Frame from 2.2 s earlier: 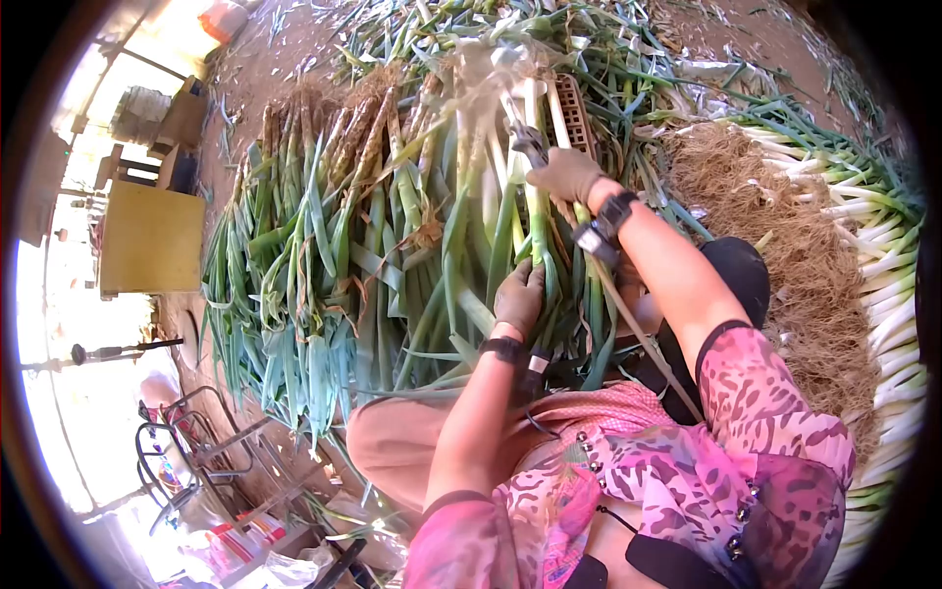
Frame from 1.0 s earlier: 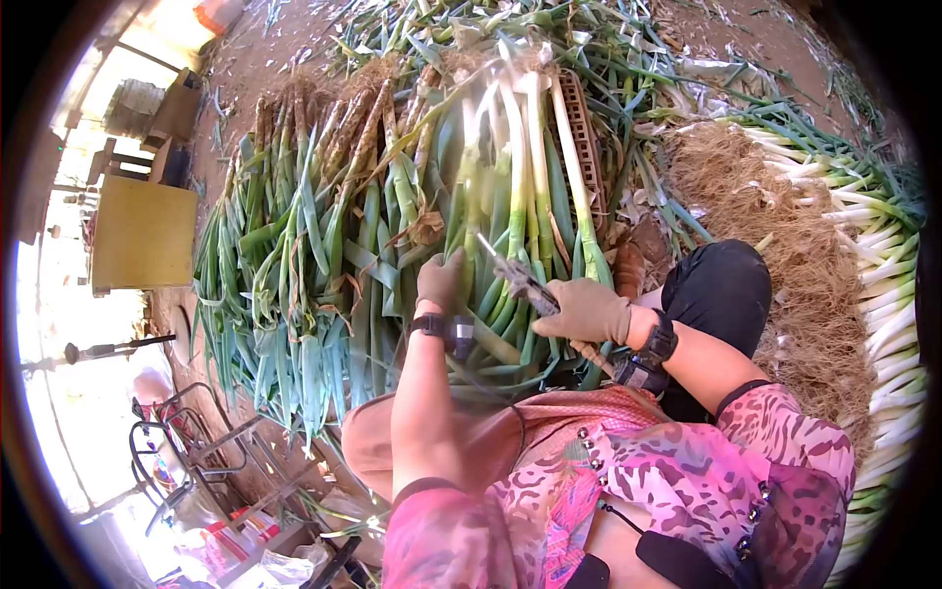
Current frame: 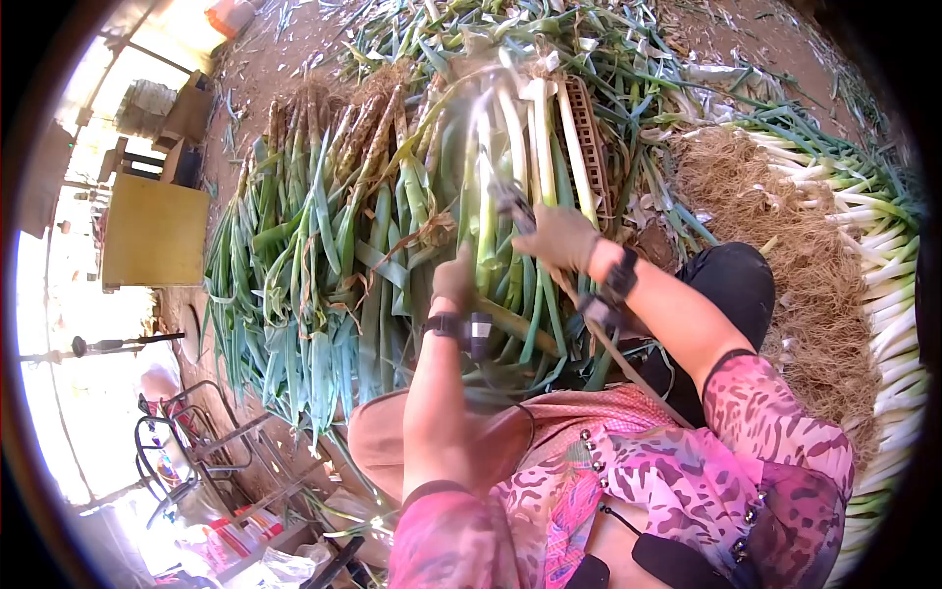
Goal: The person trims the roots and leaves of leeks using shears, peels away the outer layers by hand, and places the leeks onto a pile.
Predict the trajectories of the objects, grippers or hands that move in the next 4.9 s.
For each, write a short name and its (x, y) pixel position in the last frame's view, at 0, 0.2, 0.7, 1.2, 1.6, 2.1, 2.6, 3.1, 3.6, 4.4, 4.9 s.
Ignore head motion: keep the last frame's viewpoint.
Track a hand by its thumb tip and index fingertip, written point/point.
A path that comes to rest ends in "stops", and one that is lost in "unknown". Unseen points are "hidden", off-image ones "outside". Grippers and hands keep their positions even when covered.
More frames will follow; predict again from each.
metal trimming tool with hose: (512, 203) (511, 156) (507, 213) (502, 155) (549, 139) (600, 151) hidden hidden hidden hidden hidden
bunch of peeled leeks: hidden hidden hidden hidden hidden (527, 201) (500, 191) (505, 199) (498, 178) (409, 230) (399, 227)
long leek: (486, 214) (485, 214) (469, 216) (475, 223) (470, 228) hidden hidden hidden hidden hidden hidden
left hand: (463, 268)/(464, 244) (463, 273)/(473, 243) (459, 261)/(472, 271) (474, 265)/(488, 272) (449, 283)/(435, 277) (514, 229)/(479, 227) (445, 202)/(444, 205) (489, 205)/(460, 201) (485, 188)/(486, 192) (419, 227)/(425, 222) (400, 220)/(414, 203)
right hand: (518, 241)/(538, 238) (513, 191)/(530, 193) (511, 251)/(532, 249) (506, 193)/(521, 193) (545, 173)/(570, 181) (591, 166)/(611, 157) (563, 138)/(571, 148) (527, 203)/(541, 199) (508, 149)/(503, 174) (455, 226)/(461, 223) (426, 239)/(430, 256)

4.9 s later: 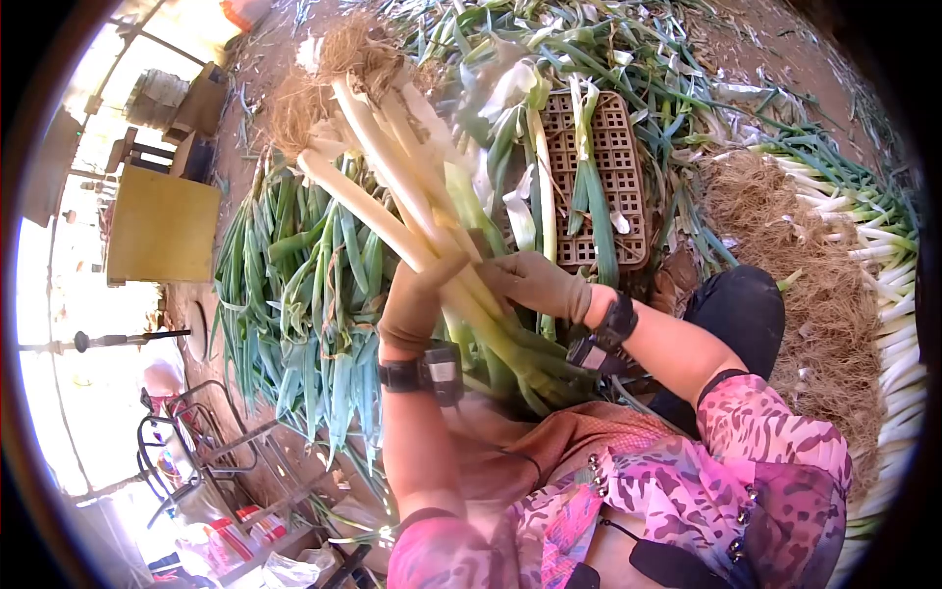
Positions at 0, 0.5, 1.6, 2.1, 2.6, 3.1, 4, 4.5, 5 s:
bunch of peeled leeks: (449, 258) (432, 249) (457, 267) (475, 290) (472, 276) (494, 261) (537, 233) (513, 238) (540, 231)
handful of stripped leek leaves: hidden hidden hidden (525, 93) (637, 69) hidden hidden hidden hidden
handful of stripped leek leaves: hidden hidden hidden hidden hidden hidden (582, 105) outside hidden
left hand: (457, 254)/(466, 232) (433, 233)/(447, 232) (467, 282)/(487, 246) (482, 346)/(522, 277) (482, 327)/(508, 276) (518, 304)/(531, 278) (567, 255)/(554, 238) (548, 268)/(537, 246) (574, 247)/(545, 238)
right hand: (479, 273)/(479, 288) (538, 229)/(559, 218) (472, 149)/(489, 157) (528, 133)/(485, 113) outside (513, 121)/(499, 104) (502, 50)/(510, 33) outside (536, 154)/(509, 131)

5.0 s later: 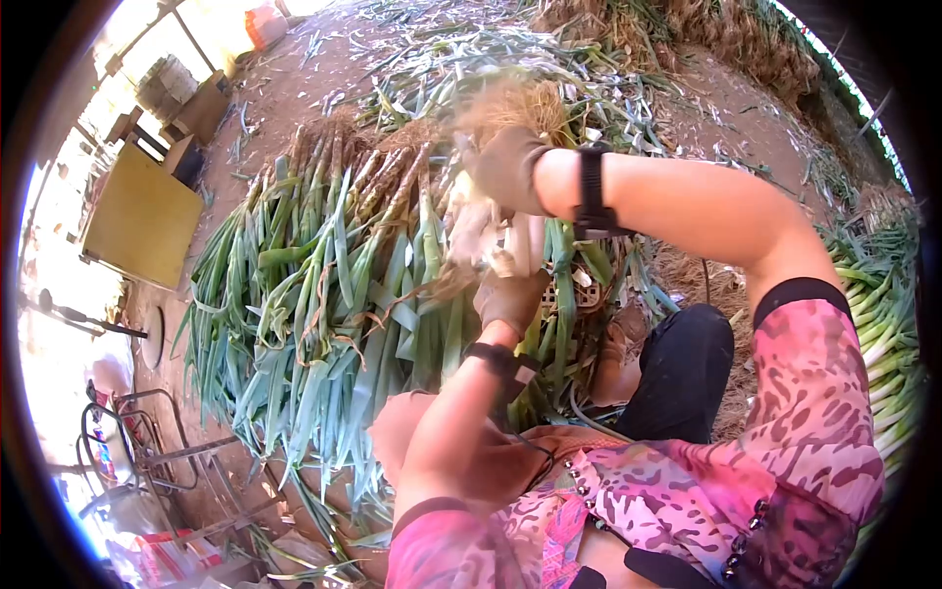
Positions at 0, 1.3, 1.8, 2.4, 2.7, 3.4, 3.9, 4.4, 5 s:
bunch of peeled leeks: (518, 258) (532, 255) (552, 262) (507, 249) (418, 259) (415, 260) (416, 256) (399, 257) (152, 64)
handful of stripped leek leaves: (471, 221) (493, 188) (505, 189) (590, 119) (602, 169) (519, 191) (504, 138) hidden hidden
left hand: (544, 274)/(518, 270) (542, 285)/(510, 270) (560, 294)/(531, 278) (529, 272)/(500, 256) (448, 261)/(431, 253) (446, 250)/(427, 246) (446, 253)/(432, 241) (416, 242)/(419, 239) unknown
right hand: (523, 193)/(505, 175) (530, 173)/(528, 156) (549, 184)/(545, 171) (586, 24)/(583, 12) (628, 96)/(630, 104) (496, 227)/(522, 191) (515, 133)/(520, 109) (465, 212)/(455, 186) (671, 200)/(646, 133)

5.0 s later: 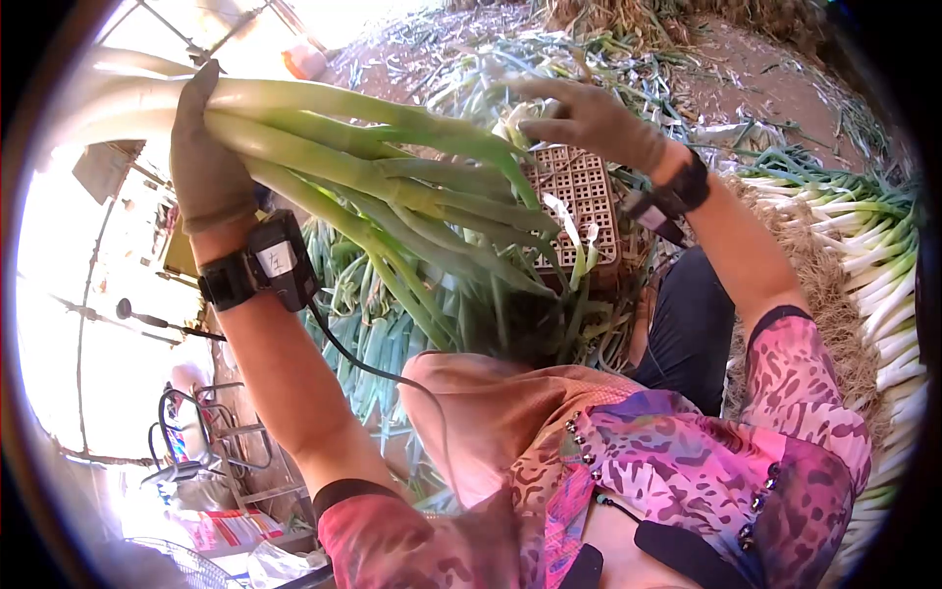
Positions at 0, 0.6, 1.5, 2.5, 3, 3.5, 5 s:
bunch of peeled leeks: (250, 125) (431, 123) (735, 248) hidden hidden hidden hidden
bunch of unpeeled leeks: hidden hidden hidden hidden hidden (533, 268) (434, 215)
left hand: (210, 86)/(225, 63) (429, 58)/(442, 60) (753, 289)/(757, 252) (678, 260)/(690, 258) (611, 365)/(615, 351) (673, 313)/(675, 299) (424, 236)/(423, 238)
right hand: (524, 132)/(512, 99) (646, 101)/(581, 4) (778, 210)/(783, 207) unknown

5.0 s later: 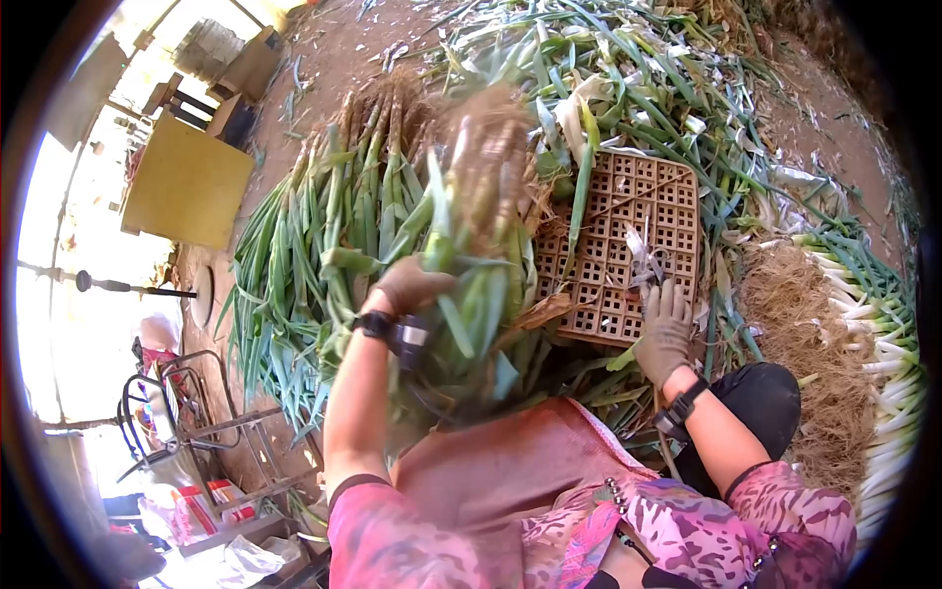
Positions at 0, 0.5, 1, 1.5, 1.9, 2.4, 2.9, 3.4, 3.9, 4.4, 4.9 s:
metal trimming tool with hose: (646, 268) (674, 303) (679, 399) (661, 437) (670, 421) (655, 437) (658, 319) (650, 378) (637, 272) (630, 348) (665, 369)
bunch of unpeeled leeks: (474, 250) (486, 297) (546, 349) stops
long leek: hidden hidden (605, 302) (639, 316) (652, 332) (645, 330) (638, 343) (626, 352) (632, 348) (661, 336) (661, 336)
long leek: hidden hidden hidden hidden hidden hidden hidden hidden (542, 267) (520, 285) (617, 306)
left hand: (454, 281)/(449, 275) (413, 263)/(406, 263) (549, 361)/(534, 344) (616, 354)/(599, 348) (630, 366)/(629, 364) (625, 360)/(627, 353) (626, 366)/(626, 357) (601, 364)/(621, 365) (615, 374)/(624, 365) (516, 326)/(499, 307) (606, 338)/(607, 331)
right hand: (646, 331)/(658, 284) (668, 342)/(673, 329) (670, 421)/(674, 426) (654, 477)/(667, 442) (663, 461)/(674, 429) (651, 475)/(669, 434) (649, 350)/(664, 340) (648, 411)/(656, 391) (634, 302)/(649, 293) (634, 385)/(650, 366) (655, 407)/(660, 390)

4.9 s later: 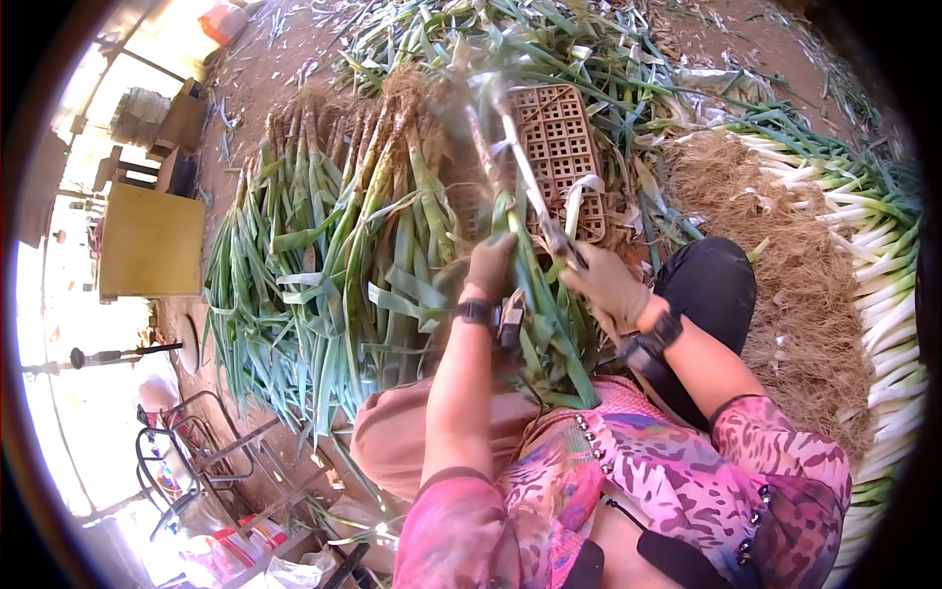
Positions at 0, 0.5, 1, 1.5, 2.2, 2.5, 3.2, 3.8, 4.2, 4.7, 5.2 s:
metal trimming tool with hose: (559, 243) (533, 241) (505, 183) (528, 212) (532, 260) (522, 238) (552, 239) (556, 195) (563, 186) (562, 179) (581, 183)
long leek: (505, 206) (498, 218) (511, 233) (506, 222) (519, 211) stops
long leek: hidden hidden (429, 209) (429, 209) (429, 191) (475, 221) (506, 189) (506, 198) (492, 213) (538, 240) (543, 236)
left hand: (512, 243)/(514, 238) (518, 255)/(519, 253) (533, 273)/(529, 267) (542, 249)/(537, 240) (430, 227)/(403, 226) (462, 262)/(443, 248) (497, 213)/(475, 221) (484, 212)/(459, 215) (491, 256)/(472, 246) (545, 283)/(549, 283) (545, 279)/(548, 285)
right hand: (561, 280)/(568, 268) (538, 266)/(551, 252) (507, 207)/(525, 201) (535, 241)/(551, 221) (536, 283)/(546, 275) (525, 262)/(529, 263) (550, 267)/(558, 260) (551, 221)/(566, 220) (559, 207)/(575, 204) (559, 197)/(574, 198) (572, 206)/(591, 198)

